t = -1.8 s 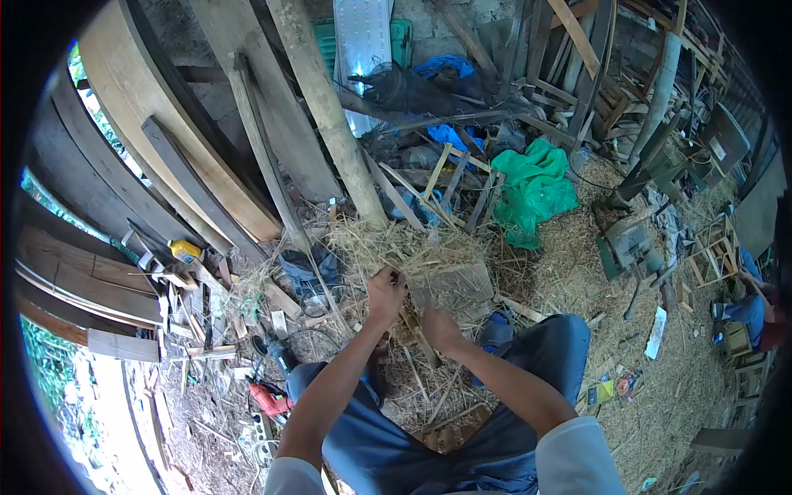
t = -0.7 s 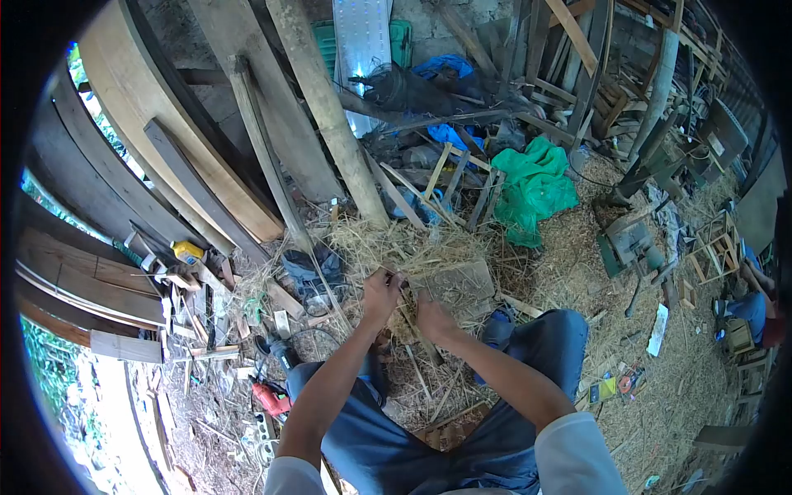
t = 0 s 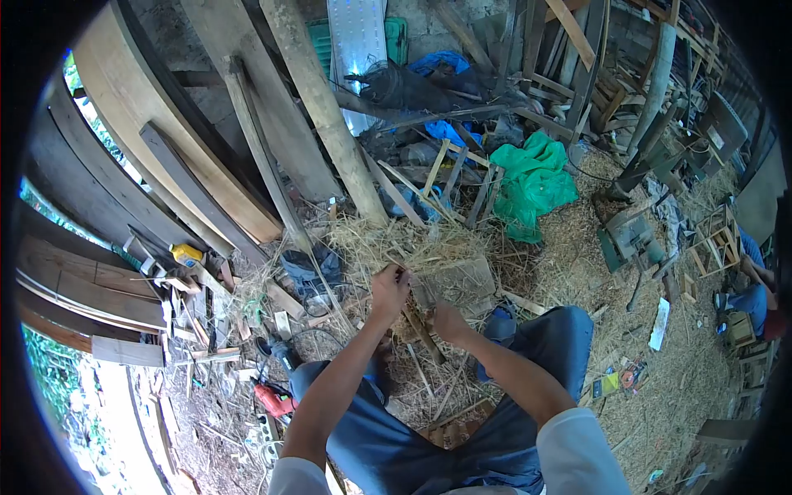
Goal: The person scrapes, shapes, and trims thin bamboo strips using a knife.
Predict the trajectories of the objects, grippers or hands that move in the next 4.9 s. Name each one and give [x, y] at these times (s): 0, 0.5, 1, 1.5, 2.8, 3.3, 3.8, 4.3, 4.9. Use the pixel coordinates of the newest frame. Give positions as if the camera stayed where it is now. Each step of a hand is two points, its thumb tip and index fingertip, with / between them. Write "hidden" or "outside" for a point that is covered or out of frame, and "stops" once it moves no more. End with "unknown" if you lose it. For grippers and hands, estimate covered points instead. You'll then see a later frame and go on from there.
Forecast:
knife with dark handle: [429, 312] [420, 294] [429, 306] [430, 314] [433, 313] [405, 272] [402, 289] [369, 306] [433, 280]
thin bamboo strip: [410, 298] [407, 298] [410, 299] [410, 299] [406, 295] [340, 260] [326, 276] [370, 296] [384, 316]
left hand: [407, 273]/[404, 271] [402, 270]/[399, 269] [407, 273]/[404, 272] [408, 270]/[402, 273] [400, 263]/[395, 264] [347, 263]/[344, 250] [333, 301]/[341, 290] [362, 328]/[363, 316] [360, 365]/[360, 350]
right hand: [432, 312]/[437, 307] [428, 311]/[431, 306] [435, 310]/[437, 303] [436, 326]/[443, 310] [439, 326]/[446, 312] [403, 289]/[405, 301] [384, 290]/[385, 293] [379, 312]/[369, 294] [418, 279]/[411, 280]

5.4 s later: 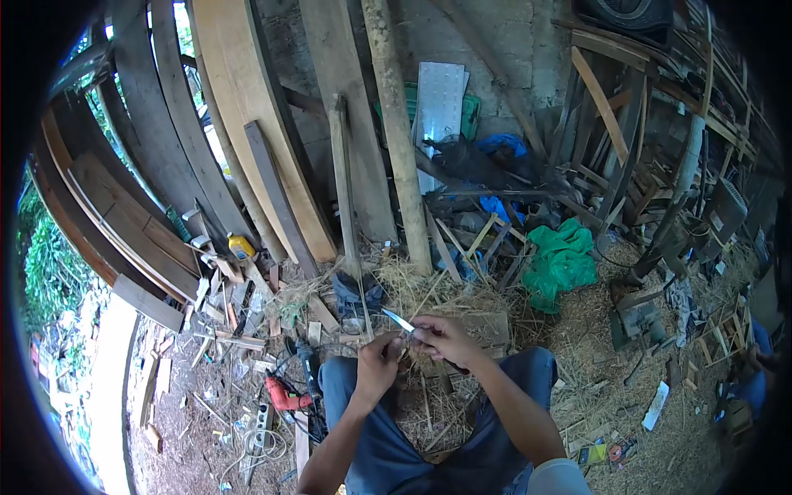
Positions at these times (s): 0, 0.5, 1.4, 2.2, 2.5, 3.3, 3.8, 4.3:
knife with dark handle: [411, 329] [416, 325] [407, 332] [404, 338] [423, 323] [428, 318] [439, 313] [412, 327]
thin bamboo strip: [421, 307] [430, 309] [422, 310] [419, 319] [419, 326] [413, 320] [424, 332] [424, 321]
left hand: [396, 341]/[399, 335] [404, 350]/[408, 349] [401, 347]/[407, 345] [399, 350]/[404, 349] [401, 352]/[405, 351] [399, 351]/[408, 352] [405, 363]/[412, 369] [405, 357]/[412, 363]
right hand: [417, 334]/[408, 326] [422, 330]/[413, 333] [414, 335]/[411, 339] [409, 338]/[406, 340] [425, 324]/[423, 328] [432, 317]/[429, 308] [442, 317]/[435, 318] [419, 331]/[413, 338]

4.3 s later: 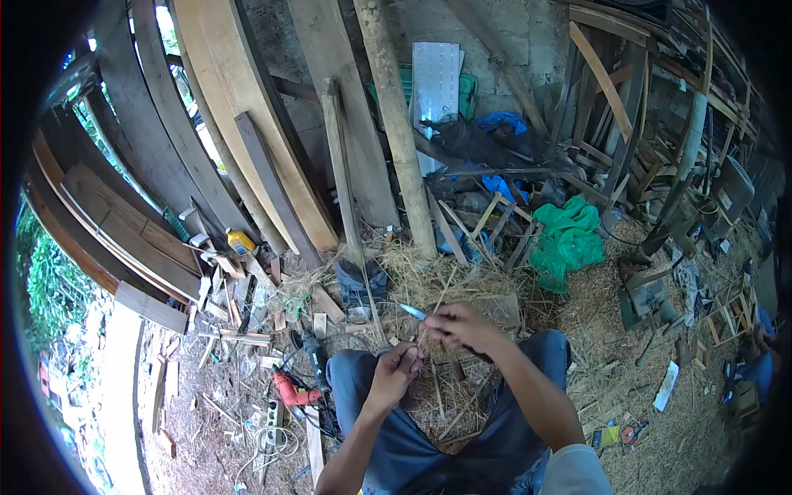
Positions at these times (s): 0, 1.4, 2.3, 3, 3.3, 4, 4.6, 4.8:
knife with dark handle: [422, 317] [444, 307] [450, 302] [428, 320] stops
right hand: [430, 320]/[423, 328] [446, 304]/[437, 311] [452, 299]/[445, 305] [431, 320]/[431, 328] [435, 314]/[435, 321] [428, 317]/[422, 325] [431, 319]/[426, 327] [434, 316]/[429, 326]

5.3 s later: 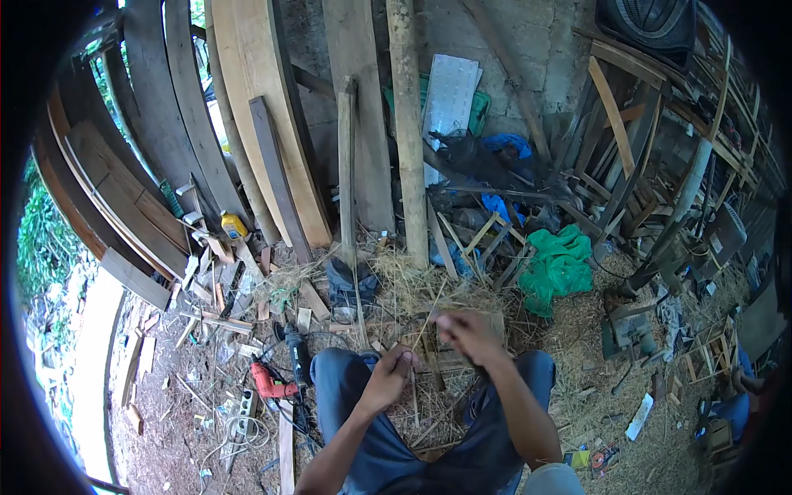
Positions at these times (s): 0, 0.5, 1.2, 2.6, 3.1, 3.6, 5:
knife with dark handle: [445, 327] [489, 289] [449, 315] [450, 313] [455, 334] [455, 352] [448, 324]
thin bamboo strip: [428, 319] [431, 326] [406, 279] [440, 314] stops
left hand: [411, 354]/[415, 362] [409, 366]/[414, 371] [422, 307]/[424, 306] [439, 293]/[439, 286] [441, 294]/[442, 288] stops
right hand: [442, 318]/[435, 322] [484, 282]/[474, 289] [435, 326]/[436, 326] [448, 323]/[453, 322] [455, 337]/[460, 337] [460, 354]/[462, 356] [448, 335]/[451, 337]

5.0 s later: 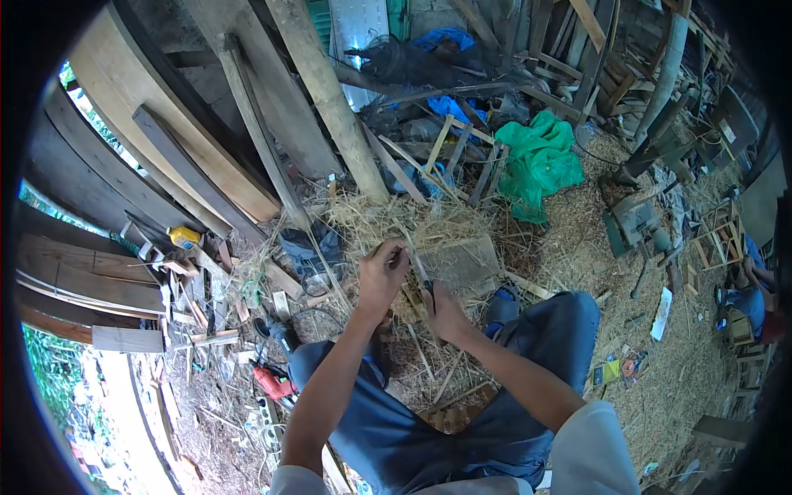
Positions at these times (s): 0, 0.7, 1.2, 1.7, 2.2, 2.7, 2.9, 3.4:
knife with dark handle: [424, 278] [423, 277] [434, 301] [436, 296] [440, 300] [446, 303] [433, 289] [437, 304]
right hand: [428, 293]/[433, 293] [426, 296]/[434, 294] [436, 303]/[442, 304] [436, 299]/[443, 298] [442, 308]/[449, 307] [447, 307]/[452, 299] [435, 299]/[441, 298] [439, 309]/[441, 297]

